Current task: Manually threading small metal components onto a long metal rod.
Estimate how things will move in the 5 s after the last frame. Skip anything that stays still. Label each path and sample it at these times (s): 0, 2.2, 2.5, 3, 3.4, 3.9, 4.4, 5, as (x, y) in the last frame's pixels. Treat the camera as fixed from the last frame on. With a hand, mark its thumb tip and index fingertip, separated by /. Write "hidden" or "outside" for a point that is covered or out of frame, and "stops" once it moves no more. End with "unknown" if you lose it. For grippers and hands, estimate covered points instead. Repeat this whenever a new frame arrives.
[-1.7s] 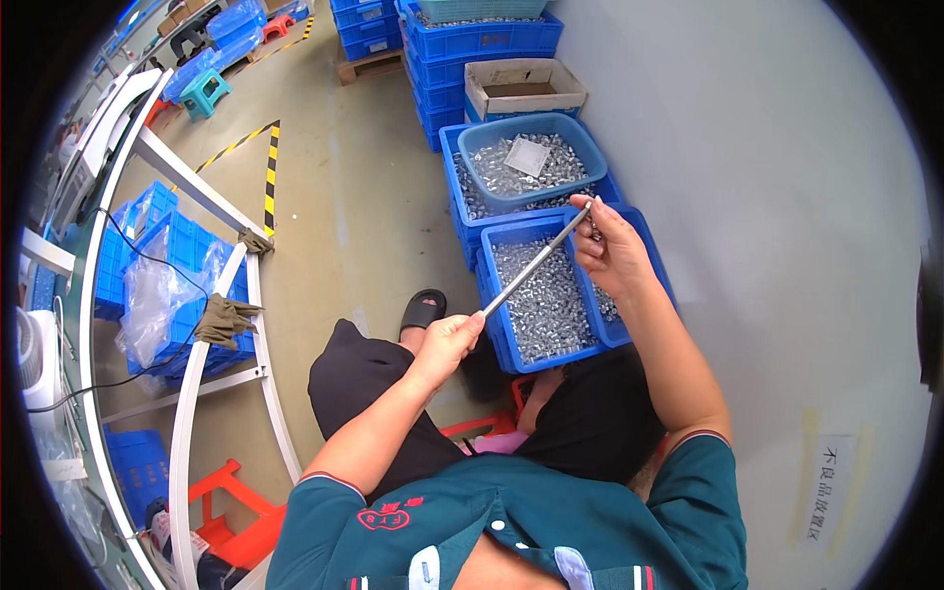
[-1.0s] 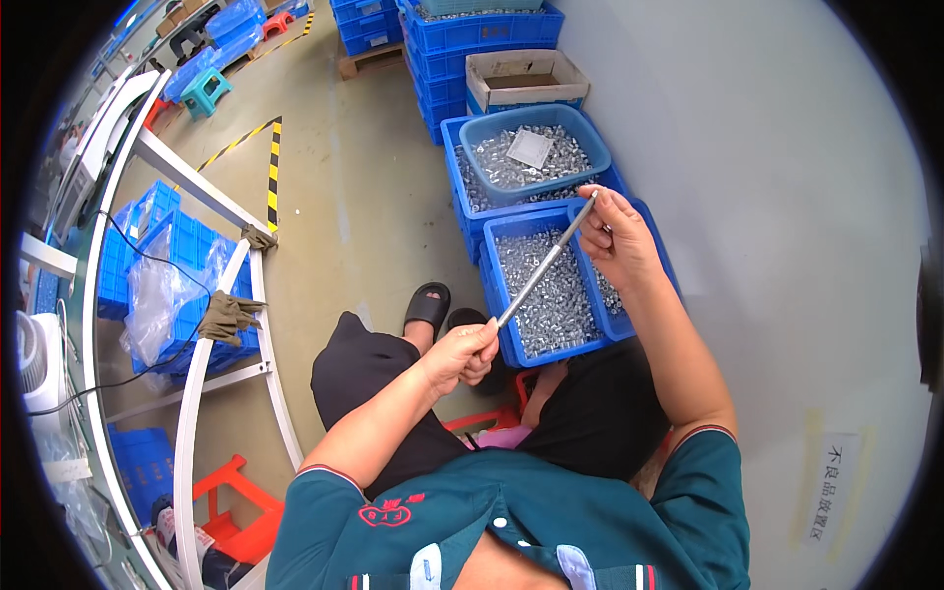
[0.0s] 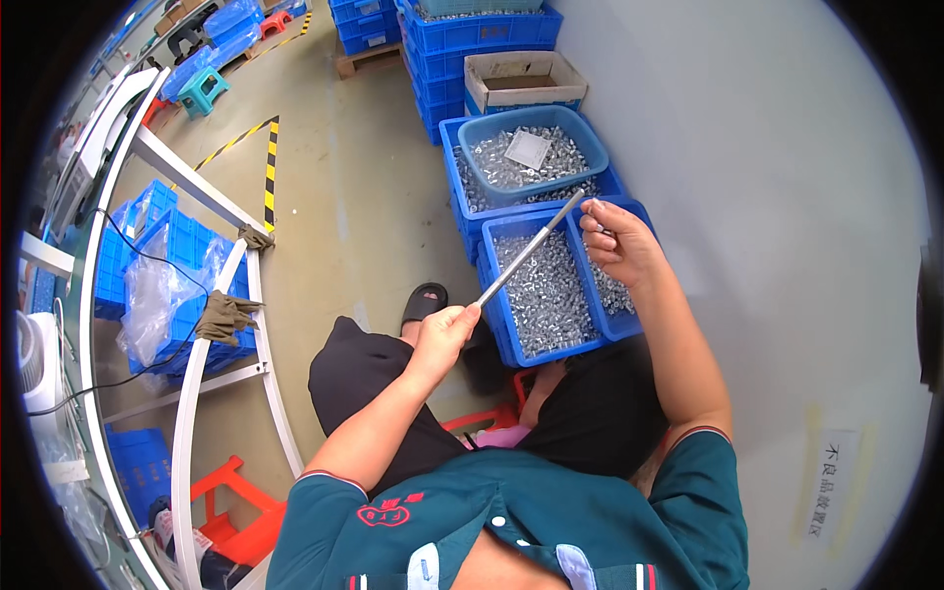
handful of small metal rings: (605, 230) (576, 247) (601, 226) (602, 228) (604, 230) (605, 233) (606, 228) (604, 225)
right hand: (594, 205)/(585, 211) (573, 241)/(562, 233) (599, 203)/(590, 212) (593, 205)/(587, 217) (563, 217)/(564, 232) (598, 215)/(585, 212) (604, 206)/(594, 211) (589, 232)/(577, 218)

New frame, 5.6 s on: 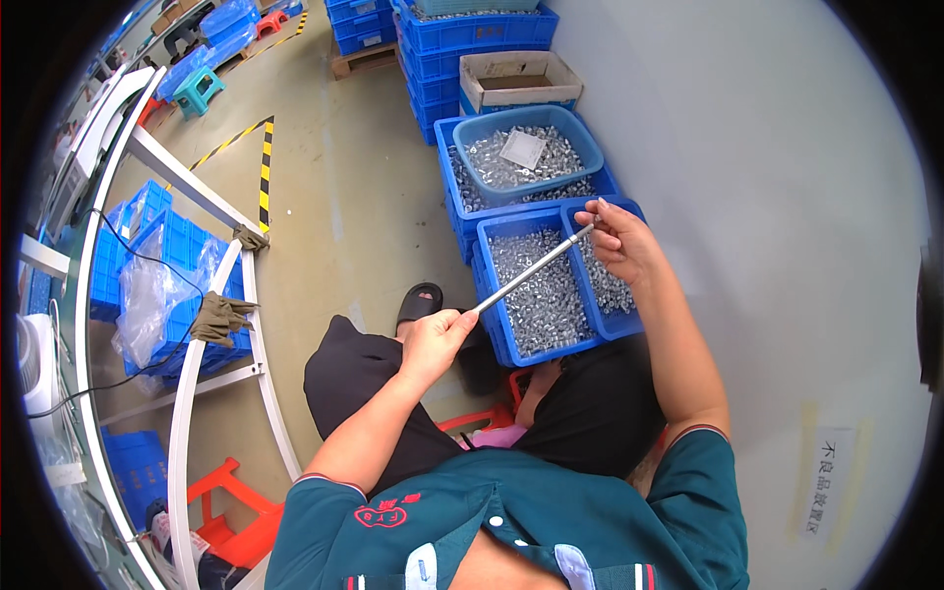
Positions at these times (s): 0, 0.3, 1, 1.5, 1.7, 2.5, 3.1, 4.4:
long metal rod: (531, 270) (530, 272) (524, 267) (525, 264) (529, 268) (515, 254) (533, 271) (531, 261)
handful of small metal rings: (599, 221) (597, 220) (594, 219) (592, 217) (596, 210) (596, 222) (596, 231) (585, 235)
right hand: (603, 202)/(593, 210) (591, 207)/(584, 214) (578, 210)/(575, 224) (598, 212)/(588, 202) (601, 203)/(587, 192) (574, 230)/(561, 221) (597, 224)/(596, 199) (592, 203)/(580, 205)

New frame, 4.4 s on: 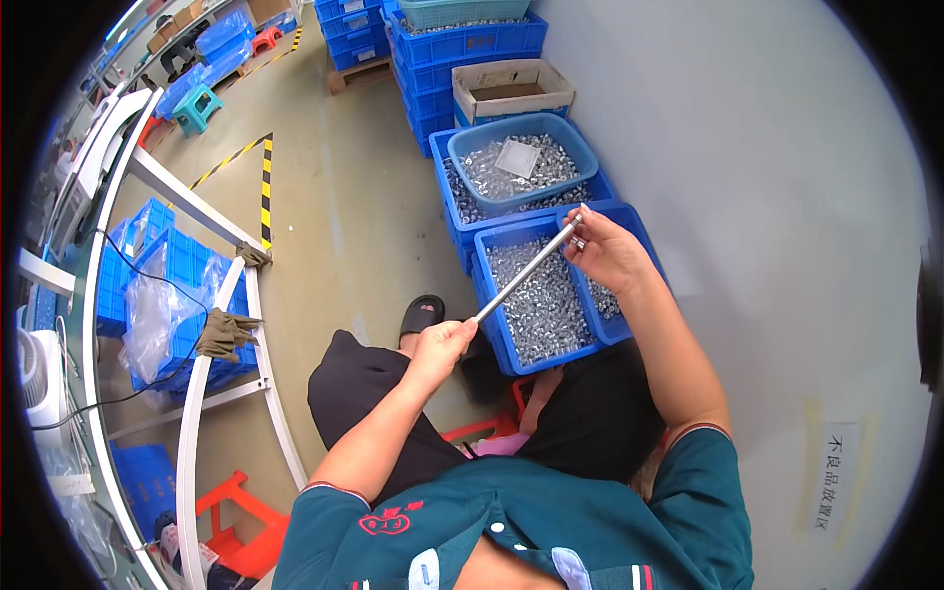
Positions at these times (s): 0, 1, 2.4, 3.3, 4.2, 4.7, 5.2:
long metal rod: (527, 270) (570, 280) (502, 254) (516, 265) (532, 264) (537, 253) (537, 253)
handful of small metal rings: hidden hidden hidden (558, 279) (607, 236) (612, 230) (618, 227)
left hand: (473, 319)/(461, 349) (544, 319)/(543, 317) (475, 316)/(477, 333) (491, 317)/(484, 333) (475, 317)/(471, 335) (482, 304)/(481, 320) (480, 306)/(478, 322)
right hand: (585, 209)/(573, 212) (552, 312)/(549, 308) (504, 291)/(506, 281) (562, 260)/(551, 262) (598, 211)/(577, 209) (605, 201)/(581, 198) (613, 198)/(594, 198)

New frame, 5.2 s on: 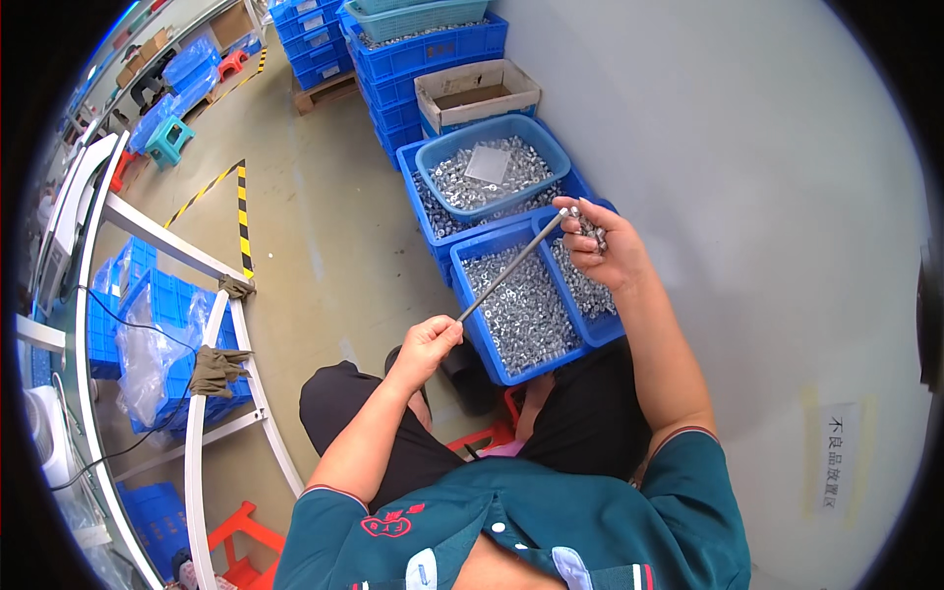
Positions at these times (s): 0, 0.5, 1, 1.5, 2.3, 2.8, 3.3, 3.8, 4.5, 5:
long metal rod: (513, 265) (509, 273) (507, 275) (509, 273) (518, 259) (518, 235) (494, 256) (501, 281) stops
handful of small metal rings: (593, 232) (591, 236) (591, 244) (583, 247) (559, 259) (545, 275) (558, 258) (582, 245) (580, 253) (573, 259)
left hand: (460, 324)/(460, 341) (455, 331)/(455, 345) (455, 332)/(455, 346) (460, 329)/(459, 346) (474, 319)/(472, 338) (479, 296)/(468, 325) (452, 316)/(442, 341) (446, 334)/(437, 354) (442, 335)/(433, 352) (457, 336)/(448, 358)
right hand: (585, 203)/(565, 204) (584, 209)/(564, 208) (573, 219)/(559, 208) (564, 220)/(551, 212) (533, 238)/(527, 241) (523, 252)/(511, 262) (549, 235)/(532, 241) (575, 223)/(563, 220) (568, 231)/(554, 228) (559, 225)/(544, 229)

